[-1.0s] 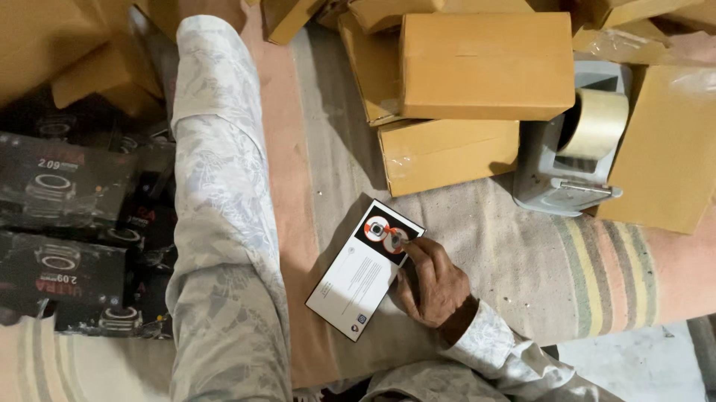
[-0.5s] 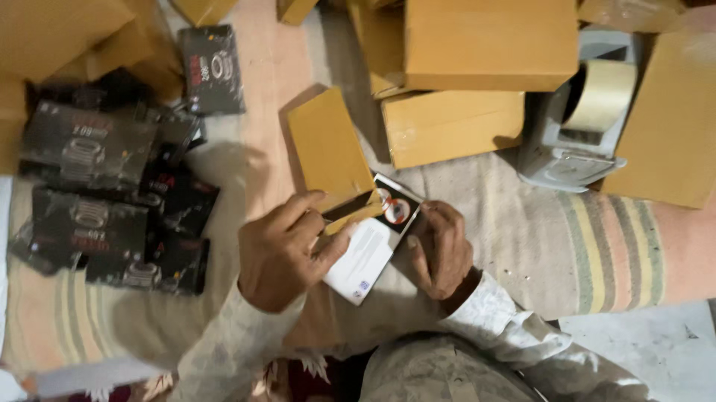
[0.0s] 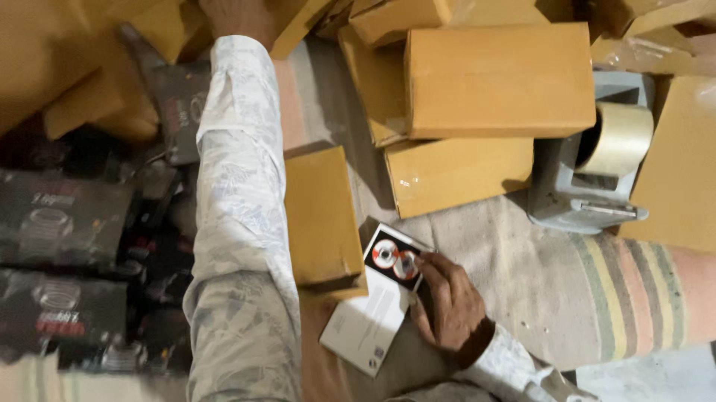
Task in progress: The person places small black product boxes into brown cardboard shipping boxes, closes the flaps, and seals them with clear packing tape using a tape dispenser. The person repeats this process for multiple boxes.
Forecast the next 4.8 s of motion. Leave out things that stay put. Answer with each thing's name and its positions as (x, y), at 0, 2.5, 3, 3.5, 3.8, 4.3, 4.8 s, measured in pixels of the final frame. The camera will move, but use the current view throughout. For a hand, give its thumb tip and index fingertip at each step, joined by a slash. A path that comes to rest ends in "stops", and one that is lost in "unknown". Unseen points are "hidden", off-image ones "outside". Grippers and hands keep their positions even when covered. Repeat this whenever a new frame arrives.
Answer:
black smart watch box with white back: (376, 299) (376, 299) (376, 299) (376, 299) (406, 310) (505, 338) (714, 397)
wide brown cardboard box with top flaps: hidden (302, 102) (280, 133) (314, 344) outside (396, 242) (392, 349)
right hand: (417, 296)/(425, 258) (420, 295)/(424, 263) (427, 302)/(443, 263) (432, 289)/(450, 254) (444, 278)/(450, 258) unknown

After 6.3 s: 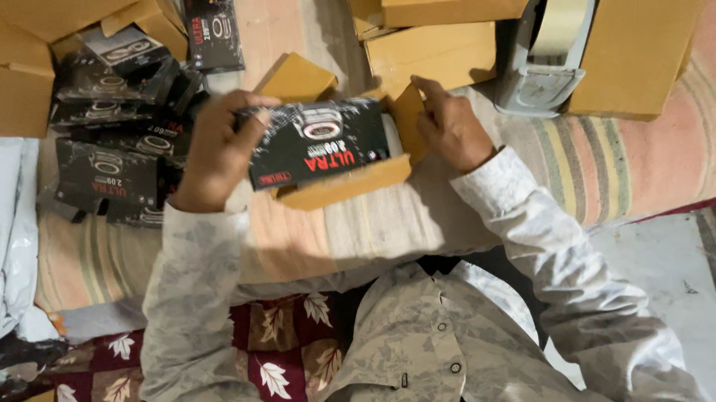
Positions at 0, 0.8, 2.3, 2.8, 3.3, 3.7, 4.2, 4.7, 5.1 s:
black smart watch box with white back: (321, 143) (383, 144) (398, 124) (398, 124) (398, 124) (398, 124) (398, 124) hidden hidden
wide brown cardboard box with top flaps: (349, 162) (381, 138) (407, 138) (402, 125) (402, 125) (402, 125) (402, 125) (373, 152) (346, 159)
strip of clear packing tape: hidden hidden hidden hidden (528, 99) (523, 108) (518, 162) (504, 186) (381, 145)
left hand: (264, 121)/(271, 110) (355, 185)/(311, 147) (485, 161)/(486, 145) (512, 142)/(527, 99) (494, 111)/(508, 110) (521, 100)/(521, 104) (504, 154)/(496, 153) (377, 172)/(346, 137) (361, 172)/(341, 145)
right hand: (422, 120)/(417, 80) (435, 152)/(452, 108) (613, 71)/(621, 67) (571, 35)/(592, 14) (550, 101)/(578, 94) (534, 115)/(557, 111) (519, 160)/(533, 135) (501, 161)/(505, 110) (386, 136)/(358, 91)

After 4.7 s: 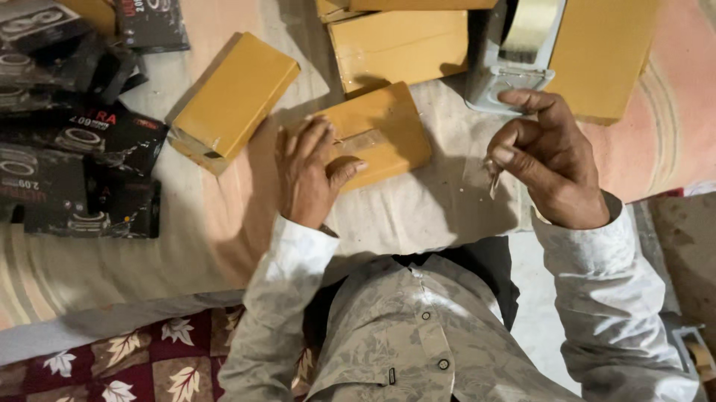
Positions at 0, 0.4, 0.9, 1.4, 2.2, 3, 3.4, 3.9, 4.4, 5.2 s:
wide brown cardboard box with top flaps: (367, 138) (333, 146) (325, 150) (324, 147) (344, 141) (356, 147) (362, 153) (384, 147) (387, 156) (374, 157)
strip of clear packing tape: (493, 176) (365, 132) (352, 143) (366, 146) (366, 146) (366, 146) (366, 146) hidden hidden hidden
left hand: (362, 161)/(327, 121) (342, 161)/(320, 130) (345, 163)/(317, 130) (333, 167)/(310, 130) (326, 134)/(310, 108) (356, 116)/(336, 117) (358, 121)/(338, 121) (390, 133)/(360, 113) (399, 166)/(362, 121) (346, 134)/(341, 117)
right hand: (500, 151)/(506, 97) (375, 121)/(346, 69) (354, 128)/(336, 81) (380, 137)/(378, 67) (346, 141)/(360, 85) (360, 95)/(378, 89) (376, 97)/(386, 104) (397, 121)/(414, 92) (381, 133)/(400, 88) (357, 143)/(359, 122)

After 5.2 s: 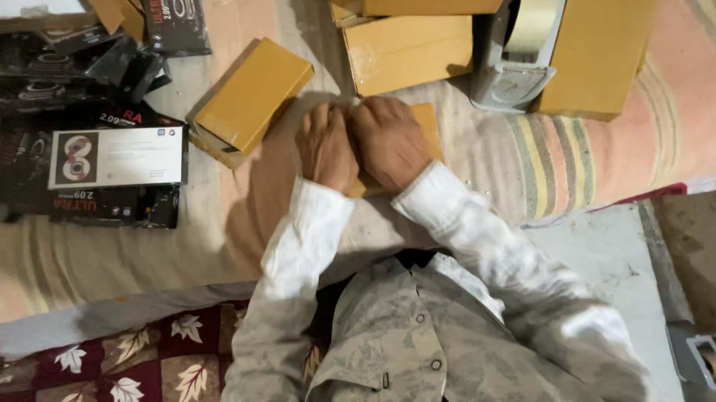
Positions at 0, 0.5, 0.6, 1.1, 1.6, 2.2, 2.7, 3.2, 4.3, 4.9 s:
wide brown cardboard box with top flaps: (375, 151) (364, 152) (367, 156) (385, 150) (370, 148) (368, 152) (370, 154) (367, 156) (369, 149) (388, 162)
strip of clear packing tape: hidden (366, 155) (368, 160) (383, 148) (375, 149) (365, 151) hidden hidden hidden (381, 165)
left hand: (347, 132)/(342, 115) (324, 137)/(312, 127) (314, 146)/(307, 131) (341, 183)/(329, 174) (323, 120)/(325, 106) (302, 132)/(309, 127) (345, 130)/(332, 121) (352, 126)/(330, 127) (357, 129)/(349, 117) (323, 180)/(324, 157)
right hand: (358, 139)/(360, 119) (409, 122)/(422, 106) (412, 140)/(428, 117) (401, 140)/(413, 109) (347, 143)/(348, 97) (391, 132)/(419, 89) (385, 129)/(395, 115) (378, 135)/(393, 111) (371, 126)/(389, 113) (417, 217)/(406, 139)

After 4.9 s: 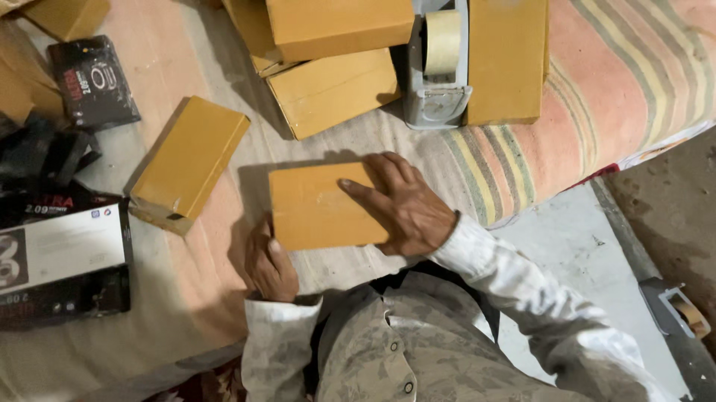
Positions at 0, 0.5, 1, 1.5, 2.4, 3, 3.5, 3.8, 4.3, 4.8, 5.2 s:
wide brown cardboard box with top flaps: (330, 205) (641, 8) (575, 25) stops
slim brown cardboard box with end flap: (190, 163) (190, 163) (190, 163) (270, 168) (283, 181) (284, 214) (284, 214) (276, 206) (304, 224) (398, 300) (367, 299)
black smart watch box with white back: hidden (87, 93) (87, 93) (87, 93) (201, 138) (250, 230) (358, 266) (415, 250) (483, 225) outside outside
left hand: (276, 232)/(275, 208) (291, 231)/(287, 222) (274, 223)/(263, 213) (269, 183)/(256, 193) (239, 179)/(196, 150) (243, 273)/(258, 256) (341, 265)/(337, 269) (332, 198)/(324, 189) (337, 187)/(325, 160) (312, 191)/(292, 185) (287, 204)/(292, 211)
right hand: (378, 246)/(345, 177) (614, 60)/(670, 9) (501, 128)/(502, 113) (325, 216)/(331, 171) (342, 193)/(354, 149) (356, 213)/(358, 152) (381, 208)/(379, 174) (434, 226)/(425, 209) (483, 210)/(467, 196) (425, 295)/(404, 267) (414, 279)/(409, 238)

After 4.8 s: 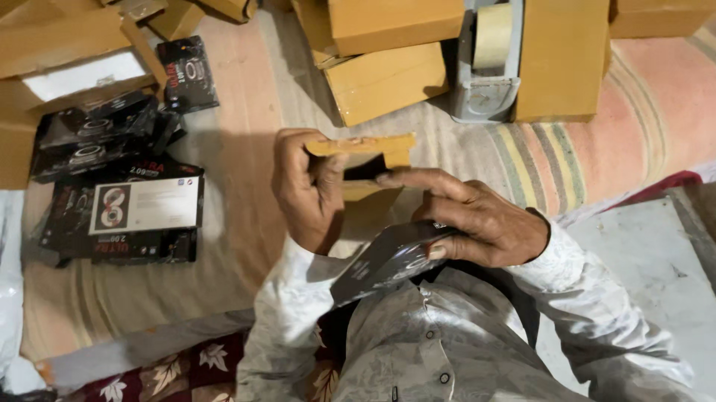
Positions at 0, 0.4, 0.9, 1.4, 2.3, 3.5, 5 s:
slim brown cardboard box with end flap: (360, 179) (350, 195) (324, 186) (338, 203) (286, 197) (278, 189) (310, 183)
black smart watch box with white back: (389, 262) (376, 238) (499, 137) (318, 161) (300, 188) (297, 184) hidden
left hand: (342, 147)/(328, 144) (322, 160)/(328, 170) (315, 154)/(336, 166) (285, 157)/(321, 170) (290, 175)/(293, 155) (311, 163)/(303, 161) (363, 196)/(318, 161)
right hand: (435, 253)/(422, 231) (430, 243)/(431, 207) (568, 151)/(554, 122) (415, 165)/(428, 106) (376, 173)/(370, 159) (382, 168)/(373, 164) (381, 188)/(371, 175)

